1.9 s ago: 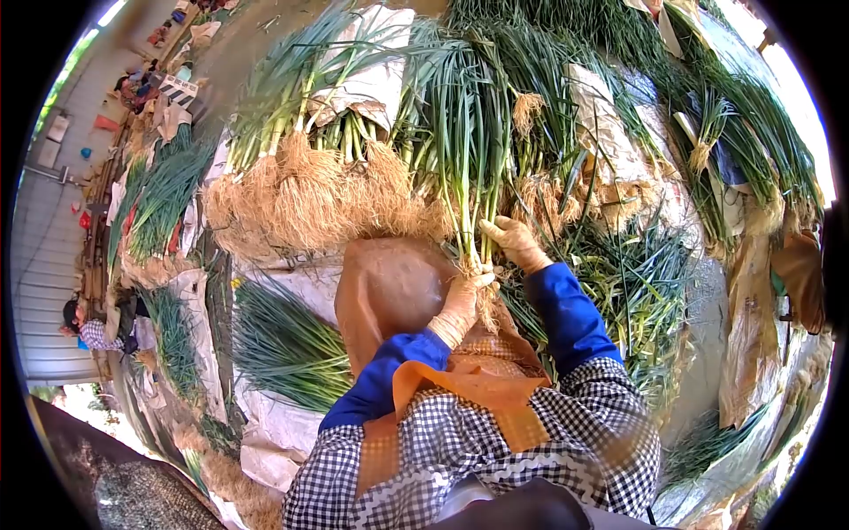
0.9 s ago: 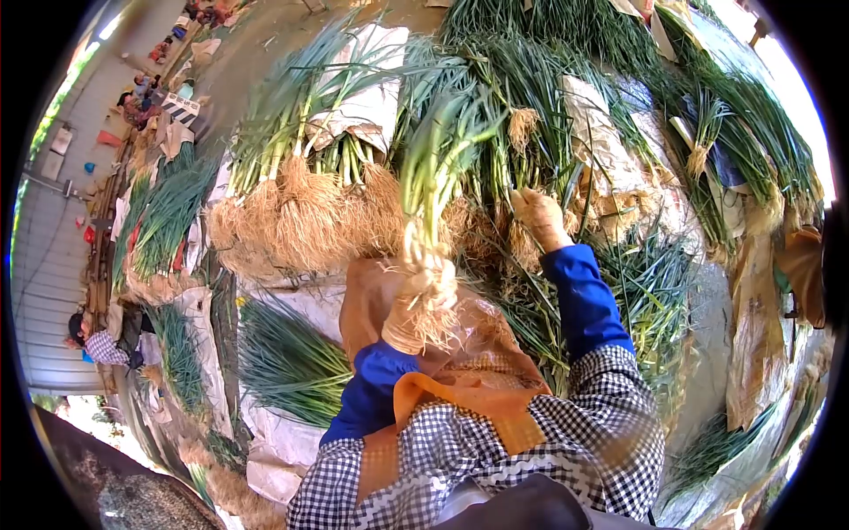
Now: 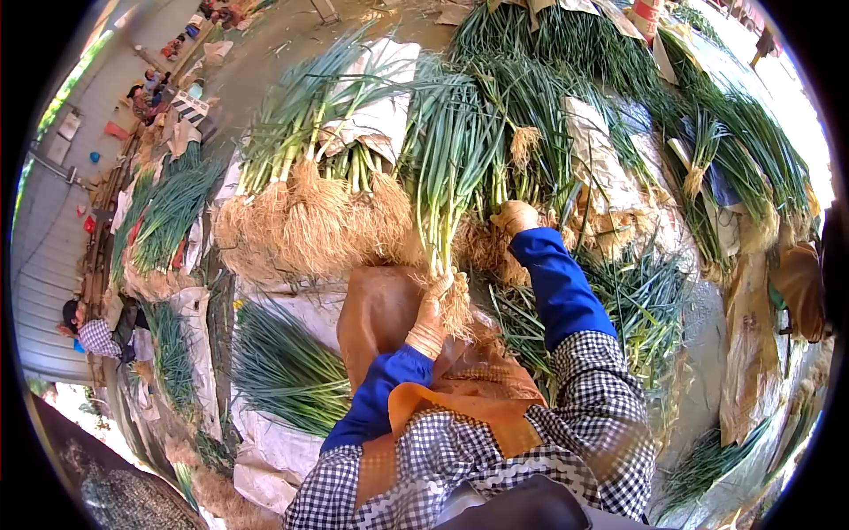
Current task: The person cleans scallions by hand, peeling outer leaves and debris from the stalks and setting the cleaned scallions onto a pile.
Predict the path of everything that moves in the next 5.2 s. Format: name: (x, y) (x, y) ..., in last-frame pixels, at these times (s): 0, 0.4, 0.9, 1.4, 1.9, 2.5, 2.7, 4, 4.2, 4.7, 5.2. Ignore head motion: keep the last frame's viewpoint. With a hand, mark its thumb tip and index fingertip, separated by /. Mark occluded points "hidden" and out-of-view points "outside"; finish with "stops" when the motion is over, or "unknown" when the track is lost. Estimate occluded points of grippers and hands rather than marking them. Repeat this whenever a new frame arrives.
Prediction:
large bunch of scallions: (443, 185) (475, 204) (470, 201) (474, 202) (472, 205) (472, 206) (468, 204) (474, 206) (469, 204) (473, 206) (480, 201)
left hand: (449, 276)/(454, 269) (491, 295)/(495, 282) (490, 296)/(486, 287) (490, 300)/(488, 282) (490, 299)/(486, 289) (485, 295)/(481, 284) (484, 295)/(480, 282) (480, 293)/(478, 283) (481, 292)/(478, 282) (480, 293)/(478, 286) (477, 286)/(484, 283)
right hand: (492, 214)/(505, 214) (504, 254)/(505, 264) (509, 252)/(514, 253) (521, 257)/(519, 260) (495, 243)/(506, 240) (554, 330)/(563, 321) (480, 274)/(495, 268) (564, 345)/(564, 341) (514, 279)/(527, 274) (545, 351)/(547, 346) (489, 292)/(493, 293)

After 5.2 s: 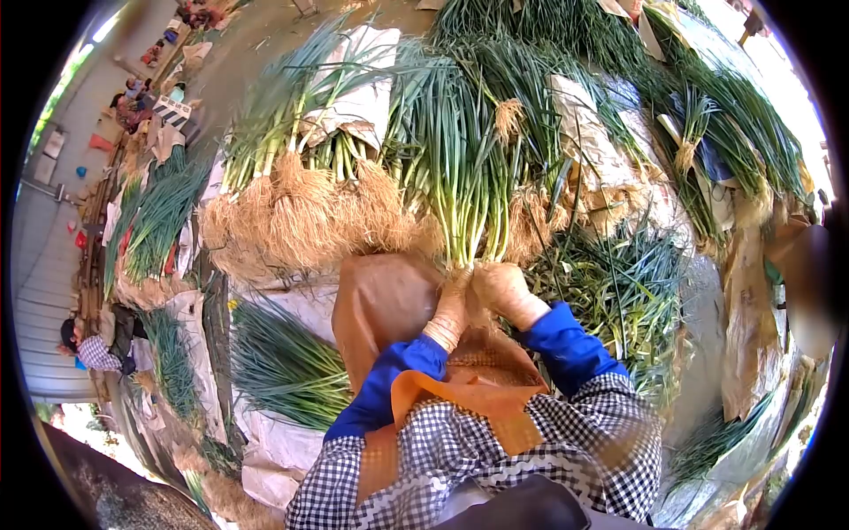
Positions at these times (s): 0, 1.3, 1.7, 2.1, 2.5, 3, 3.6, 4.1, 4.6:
large bunch of scallions: (468, 183) (461, 186) (468, 188) (467, 189) (466, 191) (469, 187) (470, 190) (464, 190) (401, 189)
left hand: (471, 269)/(478, 265) (467, 273)/(473, 265) (475, 279)/(480, 269) (480, 281)/(474, 267) (473, 278)/(469, 268) (477, 278)/(475, 261) (464, 271)/(478, 266) (449, 263)/(462, 260) (341, 257)/(344, 210)
right hand: (483, 274)/(487, 275) (499, 211)/(506, 211) (488, 240)/(487, 241) (497, 229)/(505, 208) (501, 289)/(504, 296) (494, 241)/(494, 242) (508, 238)/(492, 245) (531, 348)/(543, 342) (511, 257)/(505, 260)

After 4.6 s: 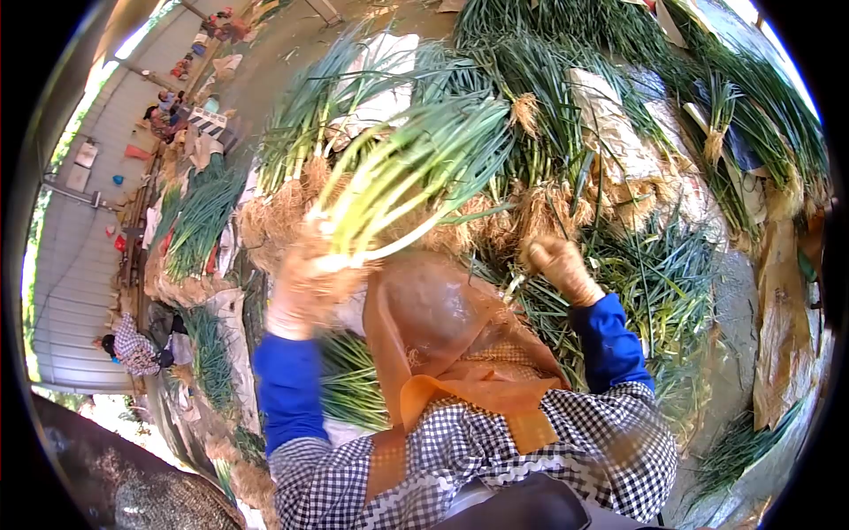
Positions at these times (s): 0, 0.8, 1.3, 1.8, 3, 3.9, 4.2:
large bunch of scallions: (405, 185) (378, 231) (332, 218) (328, 231) (291, 275) (149, 333) (256, 377)
left hand: (351, 247)/(356, 206) (272, 253)/(292, 209) (212, 246)/(231, 201) (199, 236)/(219, 191) (166, 282)/(170, 254) (90, 373)/(88, 356) (276, 382)/(277, 378)
right hand: (526, 249)/(522, 253) (576, 259)/(574, 255) (512, 274)/(510, 266) (405, 224)/(381, 211) (485, 221)/(491, 220) (543, 226)/(539, 225) (543, 231)/(545, 227)

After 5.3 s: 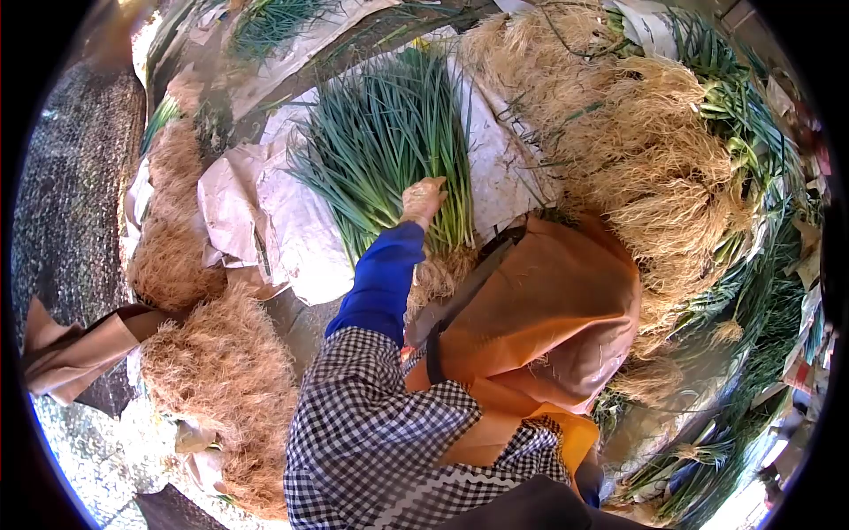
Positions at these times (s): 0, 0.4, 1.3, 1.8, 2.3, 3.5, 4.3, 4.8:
large bunch of scallions: (395, 166) (403, 181) stops
small bunch of scallions: (743, 313) (743, 313) (743, 313) (743, 313) (743, 313) hidden (743, 311) (691, 361)
left hand: (444, 194)/(440, 180) (414, 187)/(417, 187) (426, 256)/(441, 249) (374, 253)/(380, 257) (414, 275)/(407, 258) (458, 247)/(459, 233) (641, 331)/(646, 325) (641, 388)/(639, 389)
right hand: (572, 420)/(571, 424) (578, 419)/(579, 419) (608, 406)/(605, 404) (580, 322)/(572, 314) (503, 278)/(500, 275) (649, 422)/(639, 424) (732, 327)/(737, 330) (646, 409)/(643, 404)

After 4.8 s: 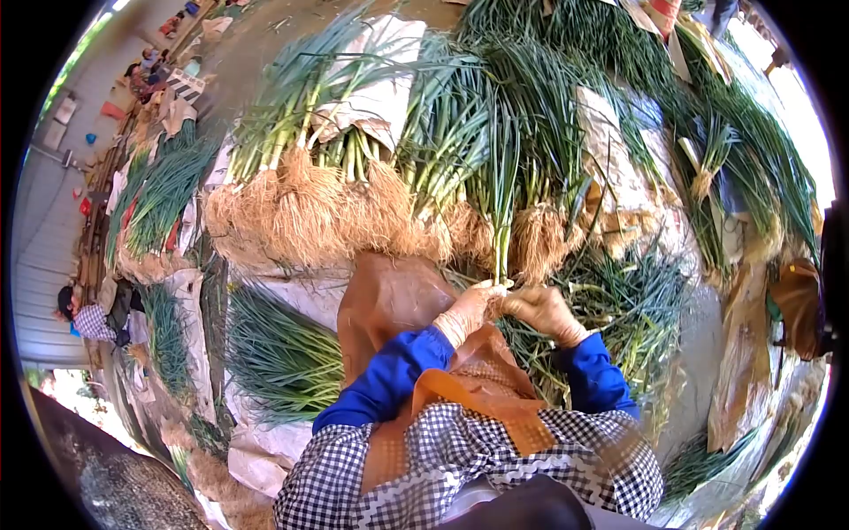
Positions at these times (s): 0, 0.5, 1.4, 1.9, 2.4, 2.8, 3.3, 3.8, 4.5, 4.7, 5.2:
small bunch of scallions: (503, 205) (492, 205) (491, 214) (505, 210) (508, 210) (500, 214) (491, 208) (501, 211) (424, 183) (457, 191) (434, 187)
left hand: (502, 282)/(510, 281) (481, 288)/(486, 283) (494, 303)/(485, 278) (498, 306)/(497, 291) (498, 302)/(504, 299) (498, 302)/(496, 281) (475, 288)/(482, 295) (480, 282)/(493, 289) (419, 282)/(423, 271) (472, 286)/(473, 266) (427, 269)/(435, 267)
right hand: (516, 290)/(514, 289) (503, 286)/(508, 294) (510, 327)/(512, 331) (494, 234)/(501, 239) (505, 264)/(514, 271) (559, 298)/(566, 291) (480, 300)/(492, 305) (482, 306)/(492, 297) (514, 210)/(510, 216) (526, 228)/(520, 237) (511, 297)/(518, 297)

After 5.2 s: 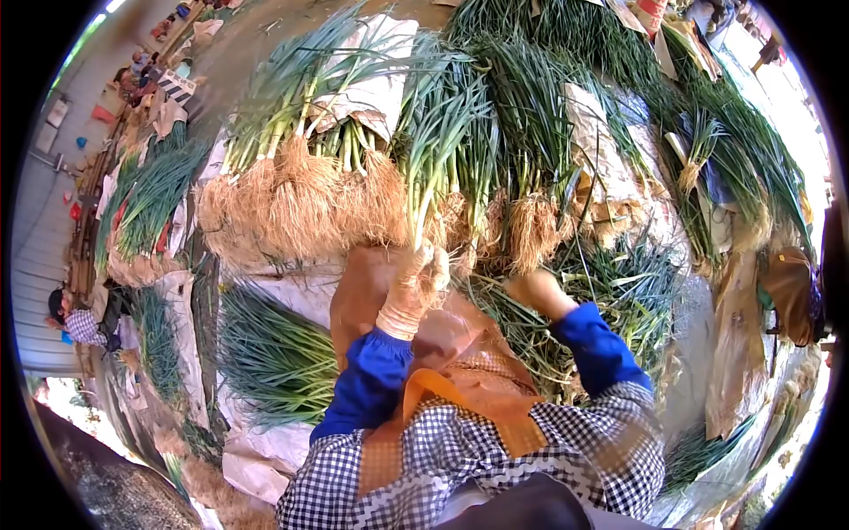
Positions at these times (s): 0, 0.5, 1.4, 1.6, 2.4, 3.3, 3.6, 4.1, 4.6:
small bunch of scallions: (431, 172) (454, 184) (463, 193) (468, 195) (473, 193) (455, 175) (461, 182) (483, 211) (490, 203)
bundle of untrimmed scallions: (535, 148) (535, 148) (535, 148) (535, 148) (535, 148) (544, 151) (545, 164) (554, 169) (554, 169)
left hand: (426, 252)/(434, 251) (468, 262)/(473, 262) (472, 275)/(481, 266) (477, 274)/(479, 271) (464, 259)/(479, 261) (458, 261)/(473, 250) (466, 266)/(476, 262) (509, 293)/(509, 294) (501, 289)/(504, 289)
right hand: (507, 284)/(514, 285) (509, 229)/(499, 237) (497, 209)/(487, 221) (485, 242)/(485, 253) (499, 329)/(503, 324) (571, 229)/(570, 217) (564, 225)/(574, 232) (526, 263)/(515, 261) (529, 215)/(515, 223)

